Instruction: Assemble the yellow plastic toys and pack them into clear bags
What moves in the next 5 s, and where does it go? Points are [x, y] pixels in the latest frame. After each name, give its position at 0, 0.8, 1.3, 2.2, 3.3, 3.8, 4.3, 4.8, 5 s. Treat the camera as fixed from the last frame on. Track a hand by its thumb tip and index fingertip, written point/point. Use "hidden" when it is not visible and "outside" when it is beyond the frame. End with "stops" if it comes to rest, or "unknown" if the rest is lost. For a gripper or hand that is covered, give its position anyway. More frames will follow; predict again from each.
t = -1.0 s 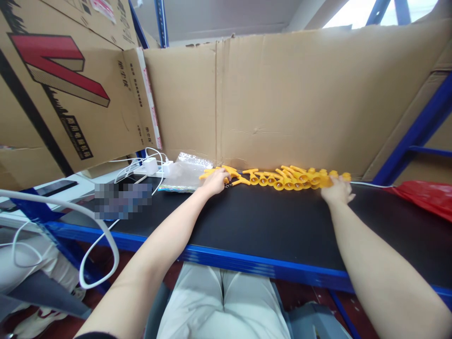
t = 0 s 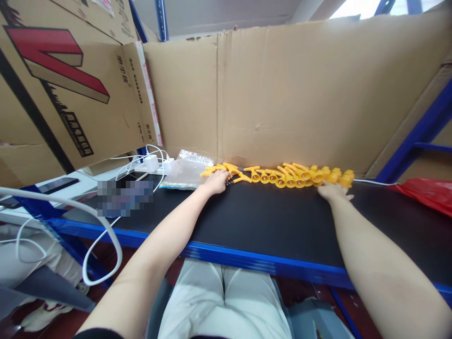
yellow T-handle with metal screw: [222, 176] [225, 176] [228, 172] [231, 176] stops
yellow plastic sleeve: hidden [298, 150] [259, 177] [252, 178] [257, 178] [257, 177] [255, 176] stops
left hand: [222, 182]/[231, 178] [229, 168]/[226, 166] [225, 167]/[221, 170] [230, 168]/[225, 172] [236, 181]/[237, 173] stops

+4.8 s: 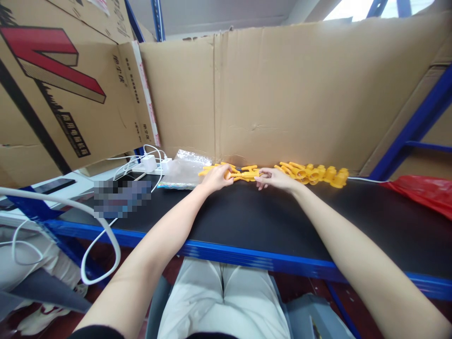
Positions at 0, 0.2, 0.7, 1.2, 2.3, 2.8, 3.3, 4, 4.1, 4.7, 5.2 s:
yellow T-handle with metal screw: [232, 174] [232, 174] [231, 174] [232, 175] [230, 175] [230, 175] [230, 171] [281, 150] [280, 158] [284, 165] [283, 165]
yellow plastic sleeve: [251, 174] [250, 174] [249, 175] [249, 175] [248, 176] [248, 176] [251, 173] [295, 158] [295, 164] [294, 172] [292, 171]
left hand: [232, 179]/[232, 172] [232, 179]/[232, 172] [230, 179]/[232, 172] [231, 179]/[232, 172] [229, 179]/[230, 172] [230, 179]/[232, 171] [231, 178]/[231, 162] [229, 177]/[232, 164] [229, 177]/[232, 165] [227, 181]/[232, 179] [229, 186]/[232, 187]
right hand: [255, 178]/[256, 179] [255, 174]/[257, 182] [256, 180]/[254, 172] [255, 174]/[256, 180] [254, 181]/[251, 174] [254, 181]/[252, 173] [256, 178]/[256, 170] [297, 164]/[296, 155] [299, 166]/[294, 161] [292, 177]/[285, 168] [329, 182]/[332, 177]

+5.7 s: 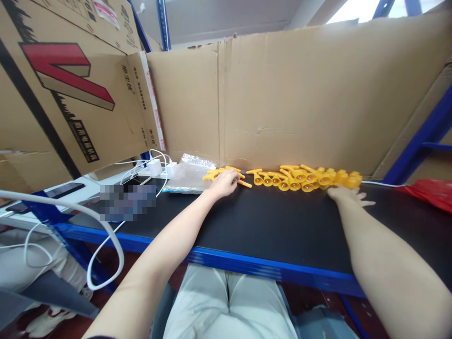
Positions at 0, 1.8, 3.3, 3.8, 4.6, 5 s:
yellow T-handle with metal screw: [240, 182] [231, 198] [232, 198] [234, 198] [236, 193] [236, 193]
yellow plastic sleeve: hidden [310, 148] [254, 187] [257, 187] [266, 191] [266, 191]
left hand: [235, 181]/[240, 182] [246, 194]/[245, 193] [238, 200]/[229, 195] [234, 203]/[231, 198] [235, 196]/[233, 191] [235, 196]/[232, 192]
right hand: [331, 188]/[341, 185] [306, 154]/[316, 147] [252, 194]/[257, 192] [254, 194]/[255, 190] [276, 194]/[269, 188] [275, 194]/[268, 189]

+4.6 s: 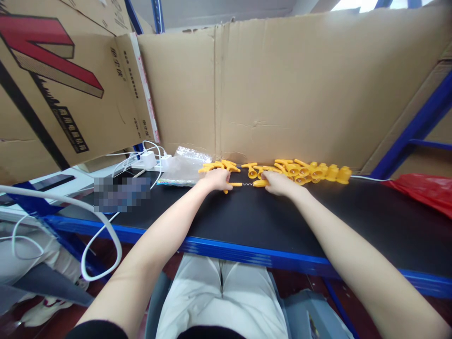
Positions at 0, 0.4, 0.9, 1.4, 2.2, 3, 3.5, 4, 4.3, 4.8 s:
yellow T-handle with metal screw: [231, 186] [231, 186] [232, 178] [233, 176] stops
yellow plastic sleeve: [260, 184] [260, 184] [251, 178] [252, 176] [251, 175] [250, 174] [249, 173] [254, 176] stops
left hand: [230, 188]/[227, 184] [229, 188]/[227, 184] [230, 183]/[231, 176] [231, 180]/[230, 175] stops
right hand: [269, 186]/[262, 181] [268, 187]/[262, 181] [253, 181]/[253, 175] [255, 177]/[256, 172] [255, 175]/[255, 176] [255, 180]/[256, 173] [253, 178]/[254, 170] [250, 181]/[250, 175] [249, 182]/[252, 181] [248, 181]/[247, 175]

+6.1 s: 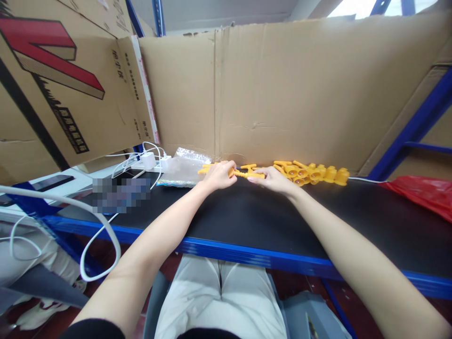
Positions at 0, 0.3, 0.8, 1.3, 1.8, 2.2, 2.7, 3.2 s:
yellow T-handle with metal screw: [235, 173] [235, 173] [234, 174] [233, 174] [231, 174] [227, 170] [257, 144] [273, 163]
yellow plastic sleeve: [256, 176] [255, 177] [253, 178] [252, 178] [249, 177] [244, 173] [272, 156] [281, 170]
left hand: [233, 176]/[236, 170] [234, 176]/[236, 171] [232, 177]/[234, 172] [231, 176]/[234, 171] [229, 176]/[232, 171] [226, 174]/[227, 167] [226, 175]/[230, 161] [228, 177]/[232, 167]
right hand: [249, 179]/[250, 183] [249, 179]/[251, 185] [248, 182]/[247, 179] [247, 181]/[248, 183] [247, 185]/[245, 174] [247, 181]/[244, 170] [272, 163]/[274, 154] [279, 173]/[280, 166]

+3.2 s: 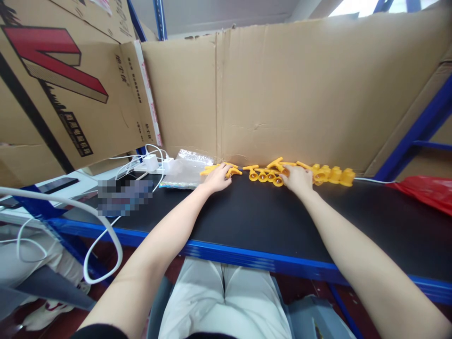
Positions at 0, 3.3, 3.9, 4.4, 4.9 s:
yellow T-handle with metal screw: [229, 172] [233, 183] [236, 179] [238, 187] [238, 187]
yellow plastic sleeve: hidden [314, 195] [263, 190] [265, 186] [267, 187]
left hand: [230, 178]/[234, 169] [238, 181]/[234, 181] [242, 186]/[232, 188] [232, 189]/[234, 187] [233, 190]/[233, 188]
right hand: [282, 174]/[283, 167] [311, 186]/[320, 191] [264, 182]/[271, 193] [259, 190]/[265, 190] [270, 191]/[268, 186]

